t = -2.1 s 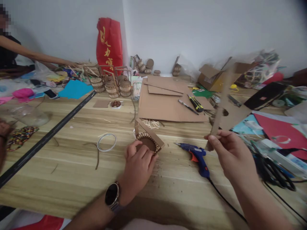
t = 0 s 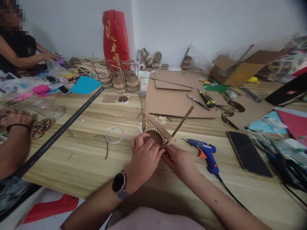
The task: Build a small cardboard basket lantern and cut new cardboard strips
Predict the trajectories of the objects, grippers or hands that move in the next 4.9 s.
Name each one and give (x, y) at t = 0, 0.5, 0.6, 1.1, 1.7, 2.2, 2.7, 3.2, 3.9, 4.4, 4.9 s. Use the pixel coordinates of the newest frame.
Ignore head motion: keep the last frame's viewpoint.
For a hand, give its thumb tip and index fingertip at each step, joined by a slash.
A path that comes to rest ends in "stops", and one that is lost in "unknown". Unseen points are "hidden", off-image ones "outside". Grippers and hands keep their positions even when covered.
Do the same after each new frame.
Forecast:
narrow cardboard strip: (179, 127) (180, 133) (181, 133) (180, 135) (180, 138) (179, 136) (179, 132) (180, 134) (177, 135) (177, 133) (181, 132)
round woven cardboard lid: (154, 137) (154, 137) (154, 136) (154, 136) (154, 135) (153, 135) (153, 136) (151, 139) (153, 141) (153, 140) (146, 141)
left hand: (161, 148)/(159, 153) (162, 148)/(162, 147) (162, 148)/(164, 145) (162, 148)/(166, 145) (168, 149)/(167, 145) (166, 148)/(167, 146) (166, 149)/(167, 146) (160, 149)/(157, 141) (155, 157)/(152, 135) (154, 154)/(153, 141) (143, 155)/(142, 155)
right hand: (161, 151)/(165, 157) (163, 152)/(164, 156) (163, 152)/(164, 156) (162, 153)/(163, 156) (162, 154)/(163, 157) (170, 147)/(173, 144) (165, 142)/(170, 149) (166, 142)/(172, 149) (166, 142)/(170, 146) (165, 141)/(170, 145) (168, 142)/(173, 146)

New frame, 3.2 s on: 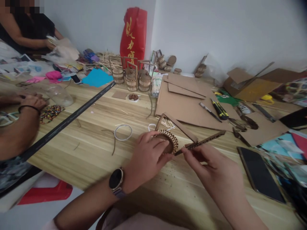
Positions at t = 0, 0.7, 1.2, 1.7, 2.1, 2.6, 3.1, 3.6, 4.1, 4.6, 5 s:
narrow cardboard strip: (200, 142) (197, 143) (197, 141) (200, 141) (198, 142) (193, 143) (192, 142) (195, 139) stops
round woven cardboard lid: (165, 142) (165, 144) (164, 143) (160, 144) (134, 148) stops
woven basket with cardboard handle: (169, 138) (170, 141) (170, 139) (168, 136) (168, 136) (162, 146) (163, 146) (168, 137) (165, 136) stops
left hand: (174, 155)/(170, 146) (164, 161)/(164, 138) (163, 158)/(164, 145) (155, 158)/(154, 158) (131, 158)/(130, 156) (161, 125)/(158, 117) (163, 127)/(164, 127) (181, 143)/(183, 140) (185, 146)/(192, 144) (186, 143)/(190, 147) (187, 146)/(189, 148)
right hand: (184, 149)/(189, 157) (184, 149)/(185, 153) (183, 147)/(185, 152) (185, 149)/(189, 154) (185, 147)/(188, 154) (185, 146)/(187, 154) (183, 146)/(185, 151) (186, 145)/(186, 152) (187, 145)/(185, 152) (188, 145)/(183, 149) (190, 147)/(185, 152)

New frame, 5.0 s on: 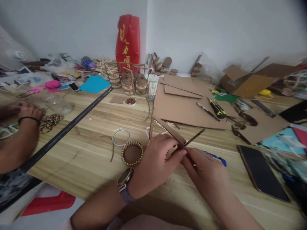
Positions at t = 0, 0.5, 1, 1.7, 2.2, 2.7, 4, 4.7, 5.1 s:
narrow cardboard strip: (188, 142) (186, 143) (188, 150) (189, 148) (186, 150) (189, 154) (182, 168) (175, 180) (173, 181)
black scissors: hidden hidden outside outside outside (284, 207) (226, 170) (222, 171) (202, 168)
left hand: (181, 150)/(183, 151) (188, 150)/(186, 147) (190, 150)/(188, 150) (187, 151)/(186, 153) (187, 152)/(185, 155) (192, 153)/(189, 156) (196, 158)/(194, 164) (196, 159)/(191, 165) (196, 155)/(191, 160)
right hand: (183, 151)/(180, 156) (185, 151)/(184, 162) (197, 165)/(200, 178) (256, 151)/(255, 159) outside (243, 188)/(236, 169) (203, 182)/(193, 164) (201, 181)/(206, 181) (195, 169)/(188, 159)

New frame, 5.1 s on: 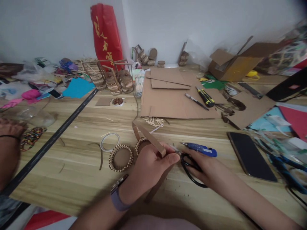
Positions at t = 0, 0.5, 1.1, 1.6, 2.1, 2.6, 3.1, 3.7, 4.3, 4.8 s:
narrow cardboard strip: (157, 186) (173, 172) (189, 150) (171, 152) (163, 143) (163, 141) (162, 145) (165, 143) (168, 146) (165, 148)
black scissors: (189, 165) (178, 168) stops
left hand: (180, 154)/(176, 160) (186, 148)/(185, 151) (177, 132)/(179, 139) (174, 132)/(181, 128) (185, 164)/(175, 138) (161, 144)/(166, 144) (162, 146)/(166, 145) (161, 148)/(168, 146) (164, 151)/(170, 149) (152, 156)/(155, 155)
right hand: (186, 164)/(179, 155) (165, 171)/(169, 172) (176, 156)/(172, 156) (162, 151)/(158, 153) (157, 152)/(153, 152) (163, 150)/(157, 147) (169, 158)/(169, 158) (163, 150)/(160, 152) (162, 152)/(159, 154) (159, 153)/(160, 153)

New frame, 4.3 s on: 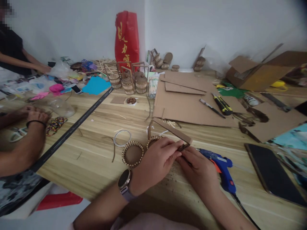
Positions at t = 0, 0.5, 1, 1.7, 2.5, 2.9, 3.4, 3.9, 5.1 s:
narrow cardboard strip: (183, 148) (178, 150) (178, 146) (184, 145) (199, 145) (202, 149) (202, 152) (200, 151) (195, 153)
woven basket with cardboard handle: (155, 142) (158, 145) (158, 145) (165, 151) (174, 158) hidden hidden hidden hidden
left hand: (180, 152)/(186, 151) (164, 156)/(166, 156) (165, 155)/(167, 158) (163, 148)/(162, 147) (199, 138)/(196, 135) (196, 140)/(202, 135) (199, 139)/(203, 139) (199, 138)/(202, 135) (195, 139)/(197, 135)
right hand: (177, 153)/(173, 155) (173, 153)/(173, 154) (172, 151)/(172, 152) (181, 150)/(179, 153) (199, 144)/(194, 136) (200, 139)/(193, 142) (200, 142)/(193, 147) (201, 141)/(192, 142) (194, 141)/(190, 141)

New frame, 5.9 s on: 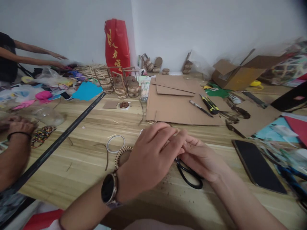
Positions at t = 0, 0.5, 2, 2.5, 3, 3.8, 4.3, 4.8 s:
narrow cardboard strip: (180, 153) (177, 152) (173, 146) (174, 149) (166, 156) (165, 159) (172, 159) (168, 160)
woven basket with cardboard handle: hidden (154, 152) (156, 158) (159, 157) (157, 157) stops
left hand: (180, 148)/(185, 137) (180, 160)/(175, 157) (153, 151)/(149, 142) (173, 157)/(168, 149) unknown
right hand: (181, 141)/(178, 143) (185, 139)/(177, 145) (180, 133)/(174, 137) (181, 134)/(175, 138) (182, 132)/(173, 137) (173, 144)/(176, 151) (167, 167)/(165, 166) (165, 164)/(162, 169)

